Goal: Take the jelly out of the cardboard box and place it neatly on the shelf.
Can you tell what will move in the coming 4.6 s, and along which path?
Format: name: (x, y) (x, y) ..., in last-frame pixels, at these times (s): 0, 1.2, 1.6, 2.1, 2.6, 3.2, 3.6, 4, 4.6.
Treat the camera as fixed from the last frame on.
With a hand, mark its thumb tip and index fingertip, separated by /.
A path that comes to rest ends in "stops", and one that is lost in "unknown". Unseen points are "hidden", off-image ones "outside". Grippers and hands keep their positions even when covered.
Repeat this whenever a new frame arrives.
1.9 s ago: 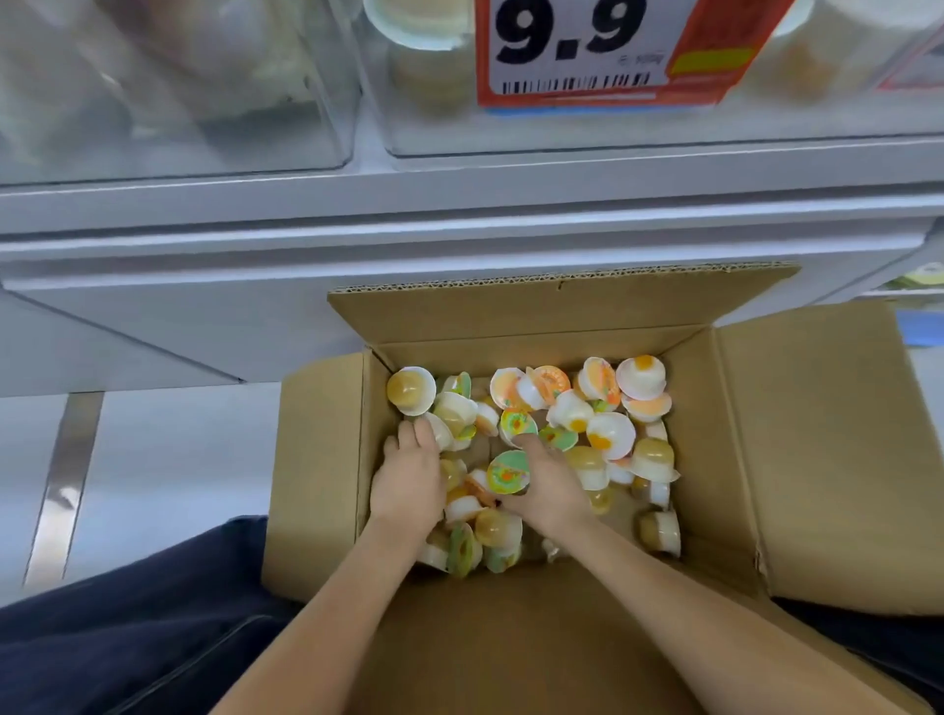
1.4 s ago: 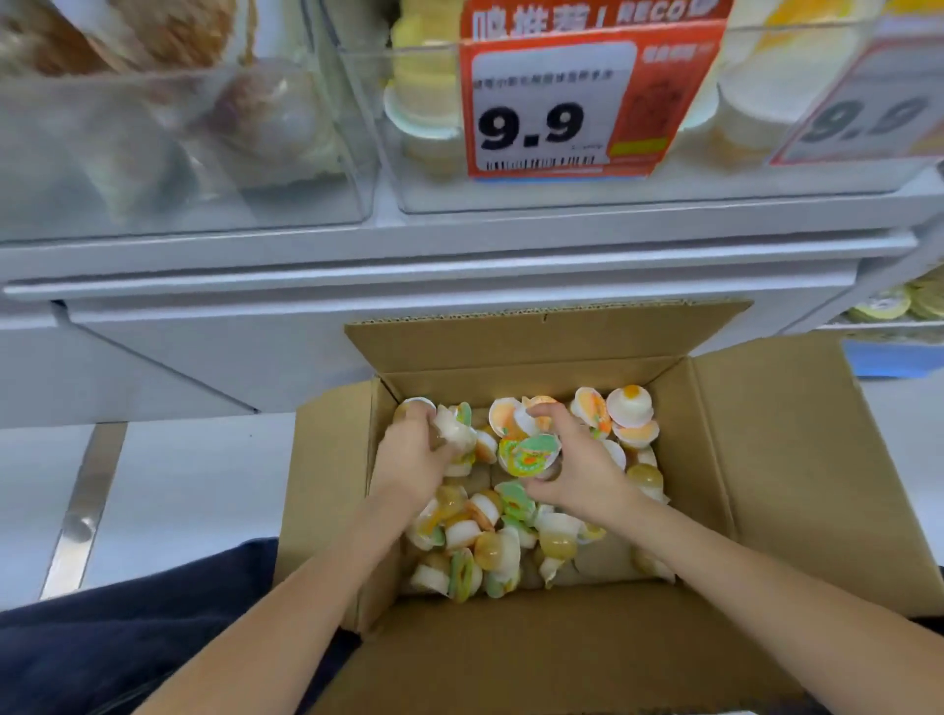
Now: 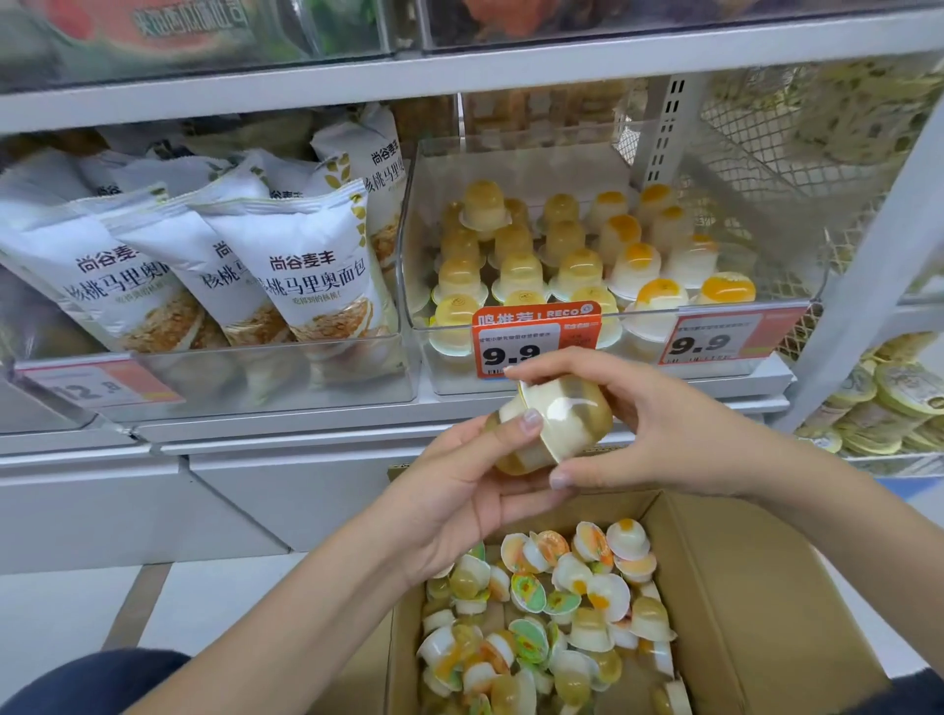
yellow jelly cup with green lid: (572, 413) (490, 219) (491, 232) stops
yellow jelly cup with green lid: (521, 439) (487, 252) hidden hidden hidden hidden hidden hidden hidden
left hand: (560, 423)/(577, 421) (468, 344)/(445, 345) (467, 344)/(447, 347) (494, 432)/(493, 418) (477, 641)/(487, 619) (519, 599)/(505, 543) (539, 603)/(514, 551) (547, 606)/(515, 570) (543, 600)/(514, 574)
right hand: (543, 480)/(509, 375) (472, 270)/(482, 213) (485, 272)/(479, 211) (615, 361)/(611, 313) (605, 644)/(592, 607) (549, 613)/(569, 589) (551, 612)/(575, 589) (550, 620)/(578, 591) (558, 632)/(578, 588)

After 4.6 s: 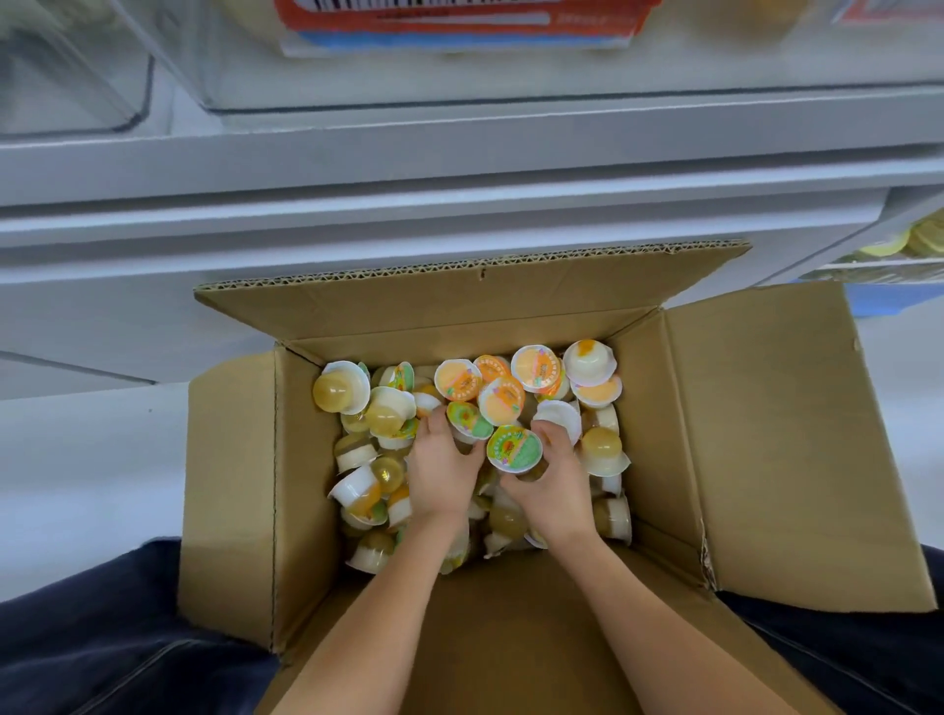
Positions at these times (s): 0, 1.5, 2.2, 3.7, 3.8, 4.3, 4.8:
yellow jelly cup with green lid: (515, 450) hidden hidden outside stops

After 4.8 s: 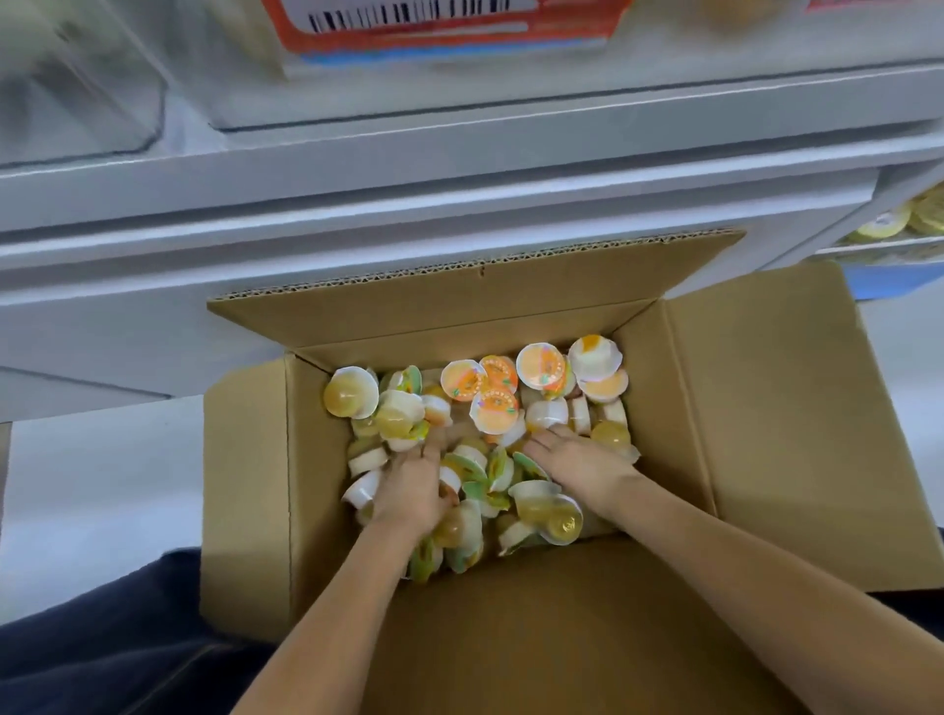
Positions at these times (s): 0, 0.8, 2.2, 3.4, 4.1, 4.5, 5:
yellow jelly cup with green lid: (531, 466) (539, 446) hidden outside outside stops
left hand: (454, 490)/(435, 436) (493, 429)/(466, 416) unknown
right hand: (569, 466)/(520, 436) (551, 472)/(541, 420) unknown

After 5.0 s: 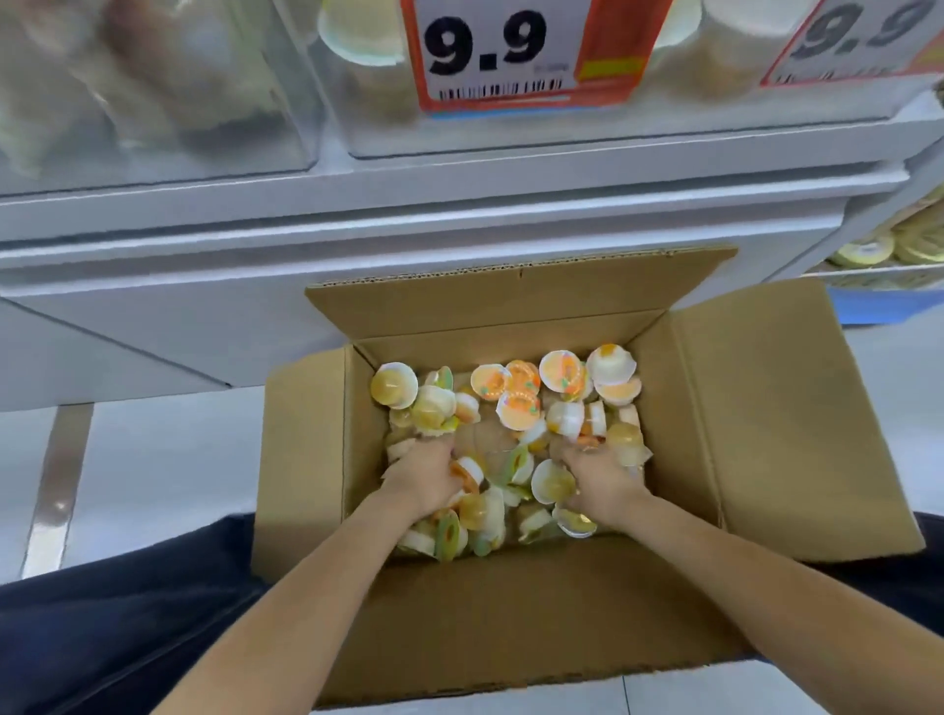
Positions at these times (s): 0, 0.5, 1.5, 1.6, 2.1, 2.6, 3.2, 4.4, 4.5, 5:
yellow jelly cup with green lid: (553, 481) (557, 479) (637, 308) (678, 221) (743, 87) (660, 167) (681, 170) outside outside outside
yellow jelly cup with green lid: hidden hidden (532, 333) (541, 296) (623, 209) (536, 246) (588, 239) outside outside hidden
left hand: (461, 470)/(455, 456) (540, 469)/(512, 441) (547, 388)/(550, 280) (567, 379)/(582, 211) (759, 85)/(686, 106) (596, 138)/(612, 153) unknown
right hand: (561, 497)/(557, 454) (553, 491)/(550, 456) (652, 276)/(618, 293) (692, 156)/(642, 162) (690, 126)/(647, 16) (626, 246)/(564, 68) (592, 329)/(555, 59) outside outside outside

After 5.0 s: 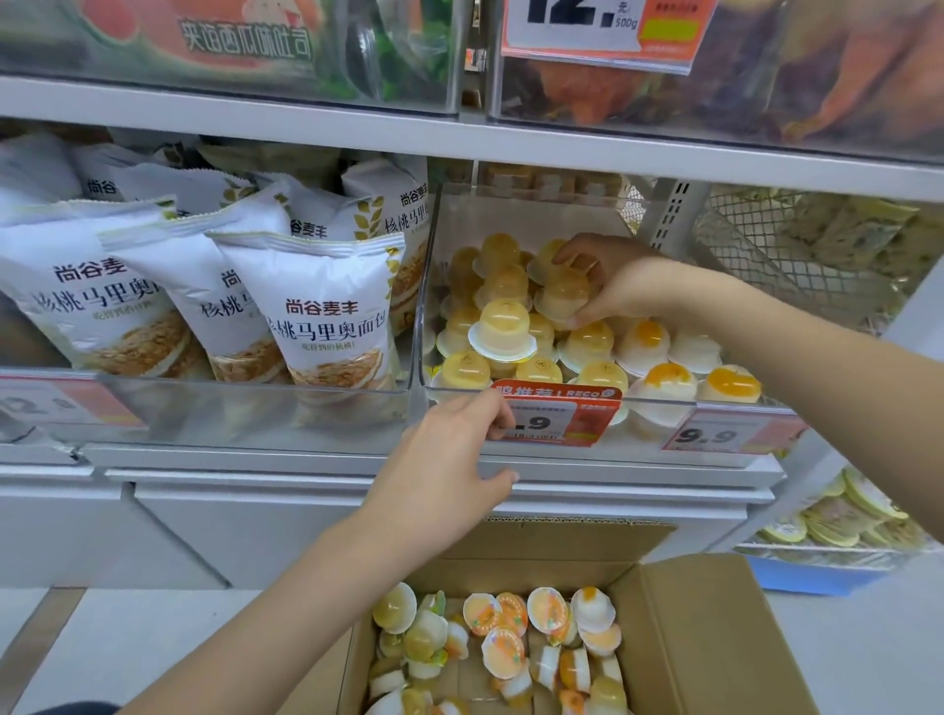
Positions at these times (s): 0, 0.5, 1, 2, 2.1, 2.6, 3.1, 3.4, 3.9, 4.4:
yellow jelly cup with green lid: outside outside outside (607, 601) (628, 548) (620, 509) (613, 524) (613, 520) (661, 302) (573, 328)
yellow jelly cup with green lid: hidden hidden hidden (521, 590) (549, 548) (564, 512) (555, 522) (558, 519) (622, 321) hidden
left hand: (524, 464)/(517, 426) (486, 600)/(495, 572) outside (531, 609)/(534, 592) (541, 541)/(561, 535) (549, 467)/(601, 530) (609, 533)/(594, 512) (627, 570)/(608, 523) (512, 446)/(500, 427) (491, 451)/(500, 422)
right hand: (562, 327)/(554, 262) (659, 596)/(652, 564) outside (604, 583)/(596, 591) (624, 518)/(607, 526) (605, 473)/(595, 473) (567, 578)/(569, 474) (569, 574)/(573, 471) (614, 348)/(623, 276) (558, 373)/(559, 290)

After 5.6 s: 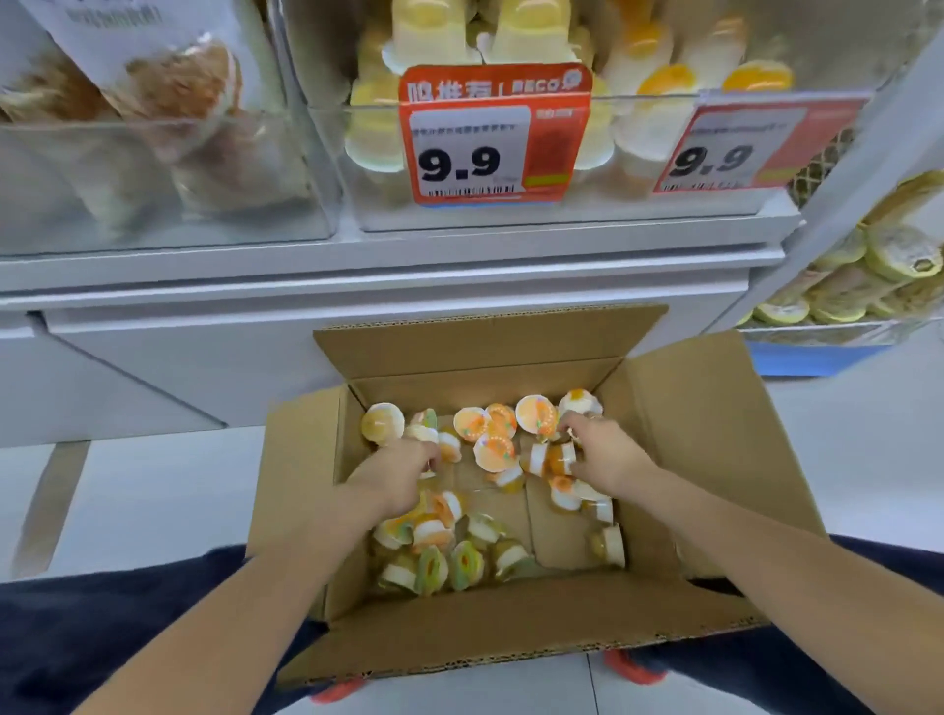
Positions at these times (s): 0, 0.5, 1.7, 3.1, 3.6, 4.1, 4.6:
white jelly cup with orange lid: (535, 414) (533, 410) (561, 405) (599, 272) outside outside outside
white jelly cup with orange lid: (494, 453) (498, 447) (493, 379) (533, 294) outside hidden hidden
left hand: (404, 483)/(436, 467) (489, 470)/(481, 423) (507, 414)/(490, 339) (579, 247)/(598, 279) (420, 198)/(450, 181) (394, 184)/(450, 169) (396, 185)/(455, 165)
right hand: (574, 459)/(558, 428) (520, 429)/(551, 393) (547, 437)/(551, 384) (538, 349)/(517, 223) outside outside (583, 3)/outside

